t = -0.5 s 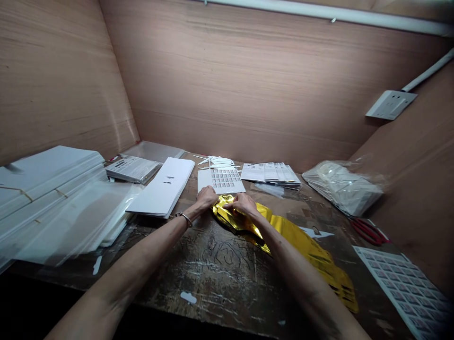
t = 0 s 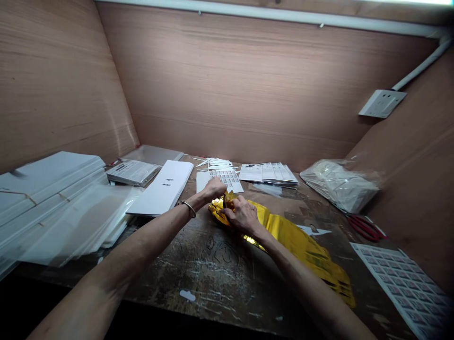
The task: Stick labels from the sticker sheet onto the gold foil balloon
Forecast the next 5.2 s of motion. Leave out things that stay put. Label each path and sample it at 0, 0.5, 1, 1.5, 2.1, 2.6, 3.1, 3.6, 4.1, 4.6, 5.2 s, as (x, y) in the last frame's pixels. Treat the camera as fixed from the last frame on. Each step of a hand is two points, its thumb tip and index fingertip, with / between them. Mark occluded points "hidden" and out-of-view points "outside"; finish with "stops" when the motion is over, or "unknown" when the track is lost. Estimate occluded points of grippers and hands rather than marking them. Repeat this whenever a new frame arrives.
gold foil balloon: (280, 230) (278, 228) (306, 240) hidden hidden hidden hidden hidden hidden hidden hidden
gold foil balloon: hidden hidden (257, 224) (257, 224) (257, 224) (257, 224) (257, 224) (257, 224) (257, 224) (275, 225) (275, 227)
small label sticker: hidden hidden hidden hidden hidden hidden (229, 180) (236, 183) (226, 199) (223, 200) (223, 202)
left hand: (224, 192)/(224, 194) (229, 186)/(222, 195) (220, 189)/(216, 193) (226, 189)/(227, 190) (229, 188)/(229, 184) (229, 188)/(229, 183) (229, 188)/(229, 184) (217, 173)/(218, 178) (210, 204)/(209, 211) (220, 206)/(217, 209) (219, 205)/(217, 211)
right hand: (225, 208)/(230, 207) (236, 203)/(240, 208) (318, 247)/(325, 243) (269, 190)/(267, 192) (233, 184)/(231, 186) (231, 183)/(232, 184) (232, 182)/(230, 180) (235, 184)/(238, 180) (227, 201)/(227, 199) (225, 202)/(225, 199) (224, 204)/(227, 206)

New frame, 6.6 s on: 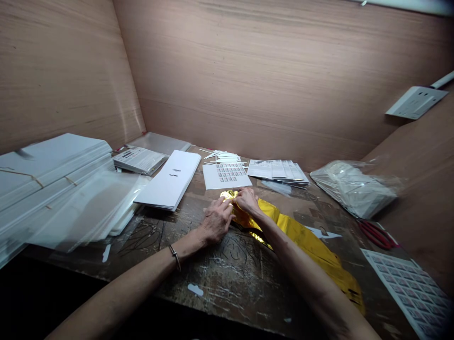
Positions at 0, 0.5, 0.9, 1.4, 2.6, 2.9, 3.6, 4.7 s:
gold foil balloon: (285, 227) (284, 227) (286, 228) (286, 229) (268, 207) (314, 242) hidden hidden
gold foil balloon: hidden hidden hidden hidden (243, 212) (260, 214) (262, 222) (262, 222)
left hand: (233, 216)/(235, 209) (235, 215)/(230, 209) (223, 195)/(222, 194) (235, 182)/(230, 190) (238, 200)/(239, 205) (229, 194)/(226, 199) (231, 181)/(231, 176) (231, 181)/(230, 175)
right hand: (235, 199)/(234, 202) (235, 199)/(243, 192) (236, 200)/(240, 193) (240, 200)/(240, 204) (278, 205)/(282, 215) (352, 255)/(365, 267) (237, 178)/(236, 179) (235, 176)/(233, 174)

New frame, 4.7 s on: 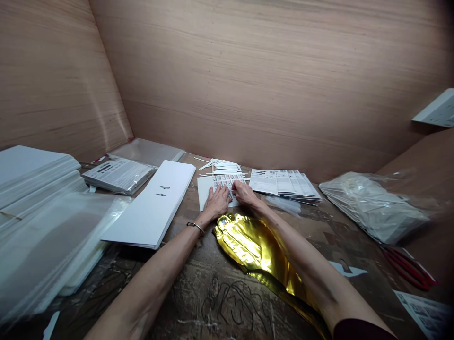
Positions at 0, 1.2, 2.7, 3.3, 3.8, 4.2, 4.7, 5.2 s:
gold foil balloon: (268, 253) (290, 259) (294, 256) (293, 255) (296, 255) (298, 259) (294, 256) hidden
small label sticker: (233, 188) (233, 225) hidden hidden hidden hidden hidden hidden
left hand: (231, 199)/(230, 191) (236, 234)/(233, 239) (224, 244)/(224, 251) (241, 265)/(237, 250) (225, 226)/(219, 224) (224, 214)/(225, 217) (235, 200)/(231, 212) (222, 205)/(222, 205)
right hand: (236, 192)/(233, 189) (235, 227)/(238, 228) (235, 226)/(232, 227) (236, 226)/(242, 216) (234, 227)/(242, 219) (236, 233)/(241, 225) (269, 230)/(270, 236) (445, 318)/(434, 305)

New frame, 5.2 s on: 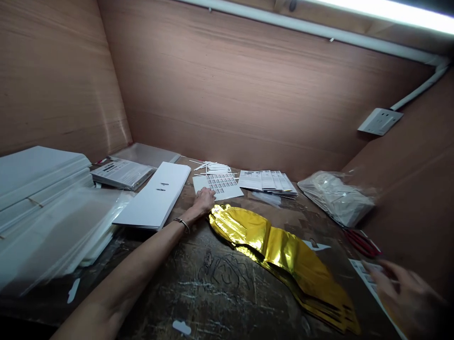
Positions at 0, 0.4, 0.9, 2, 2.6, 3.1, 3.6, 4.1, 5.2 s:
gold foil balloon: (278, 247) (278, 247) (278, 247) (278, 247) (266, 245) (264, 243) (274, 241) (274, 239) (282, 246)
small label sticker: hidden hidden (222, 187) (231, 190) (224, 212) (226, 207) hidden hidden hidden
left hand: (214, 198)/(215, 199) (219, 195)/(220, 192) (220, 196)/(220, 190) (229, 195)/(226, 199) (223, 221)/(223, 223) (206, 206)/(207, 216) (207, 215)/(207, 224) (226, 232)/(225, 228) (217, 205)/(217, 204)
right hand: (359, 254)/(354, 248) (228, 191)/(227, 191) (223, 189)/(222, 190) (230, 189)/(234, 187) (225, 214)/(226, 216) (225, 208)/(228, 213) (226, 213)/(224, 214) (226, 214)/(225, 216) (223, 218)/(228, 215)

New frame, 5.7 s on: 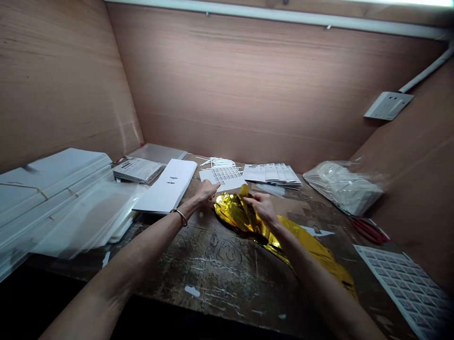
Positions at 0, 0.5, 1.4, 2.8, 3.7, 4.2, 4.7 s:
gold foil balloon: (261, 221) (301, 230) hidden hidden hidden hidden hidden
gold foil balloon: hidden (260, 218) (259, 221) (259, 221) (269, 229) (279, 227) (279, 227)
small label sticker: hidden hidden hidden (228, 173) (230, 196) hidden hidden
left hand: (221, 184)/(215, 194) (255, 215)/(251, 211) (222, 190)/(223, 187) (220, 180)/(222, 180) (231, 195)/(228, 202) (214, 201)/(214, 208) (217, 204)/(216, 211)
right hand: (247, 199)/(252, 207) (310, 233)/(317, 244) (232, 180)/(230, 180) (229, 175)/(230, 173) (233, 195)/(235, 199) (232, 199)/(230, 200) (230, 202)/(230, 203)

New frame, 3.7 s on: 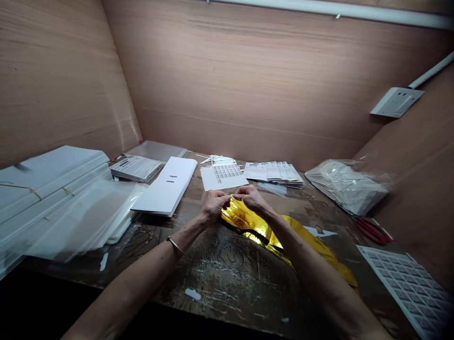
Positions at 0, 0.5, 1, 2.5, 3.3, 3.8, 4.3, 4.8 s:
gold foil balloon: (271, 229) (281, 227) (280, 226) (282, 230) (275, 222) hidden hidden hidden
left hand: (232, 195)/(229, 202) (215, 200)/(214, 208) (217, 204)/(217, 211) (223, 192)/(221, 191) (227, 197)/(222, 198) (217, 187)/(217, 186) (219, 187)/(221, 185) (218, 189)/(221, 183)
right hand: (234, 195)/(236, 199) (233, 198)/(231, 199) (231, 202)/(231, 202) (230, 207)/(231, 207) (278, 208)/(286, 220) (323, 207)/(319, 203) (223, 180)/(221, 181) (222, 180)/(220, 180)

